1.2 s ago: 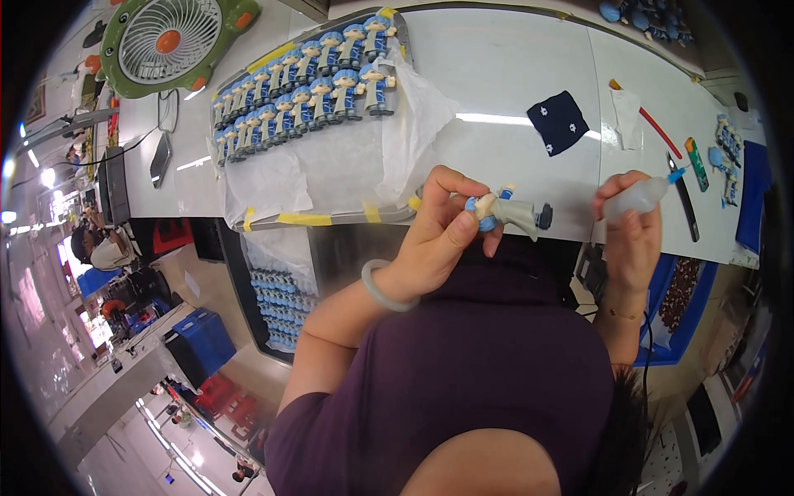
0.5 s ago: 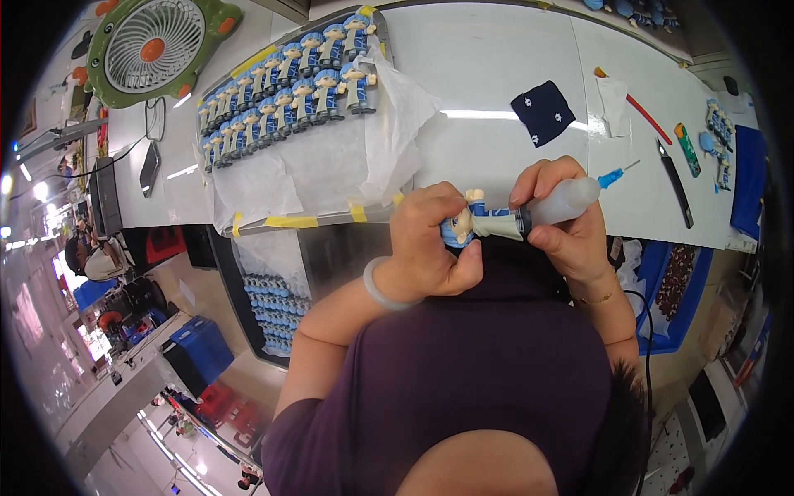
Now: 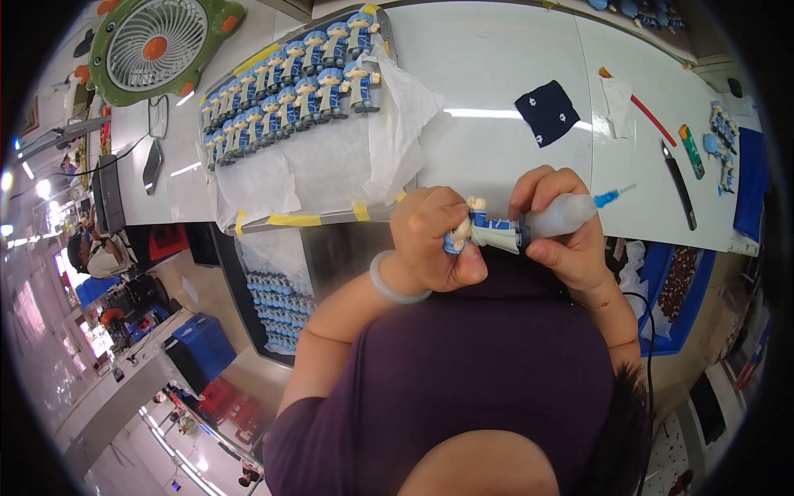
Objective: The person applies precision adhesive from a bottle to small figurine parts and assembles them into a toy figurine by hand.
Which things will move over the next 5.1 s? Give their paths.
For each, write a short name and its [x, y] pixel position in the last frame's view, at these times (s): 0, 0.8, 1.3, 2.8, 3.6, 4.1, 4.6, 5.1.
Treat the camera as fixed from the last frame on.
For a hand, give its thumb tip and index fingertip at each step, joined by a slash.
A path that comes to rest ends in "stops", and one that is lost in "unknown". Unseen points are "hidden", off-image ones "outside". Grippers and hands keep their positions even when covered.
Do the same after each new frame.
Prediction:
blue-haired toy figurine: [486, 232] [479, 197] [480, 197] [489, 238] [492, 250] [462, 217] [478, 243] [439, 228]
translucent glue bottle with blue needle tip: [561, 216] [575, 232] [570, 233] [647, 169] [647, 168] [652, 169] [652, 169] hidden
small white tissue: [618, 105] [618, 105] [618, 105] [618, 105] [618, 105] [618, 105] [564, 125] [536, 146]
left hand: [480, 243]/[462, 208] [484, 222]/[456, 199] [483, 222]/[456, 203] [471, 245]/[472, 201] [484, 266]/[477, 223] [454, 220]/[451, 193] [462, 245]/[467, 211] [415, 240]/[423, 204]
right hand: [527, 255]/[539, 207] [584, 239]/[580, 216] [585, 243]/[576, 224] [633, 171]/[646, 160] [634, 171]/[649, 158] [615, 191]/[638, 172] [583, 157]/[583, 138] [572, 158]/[563, 143]

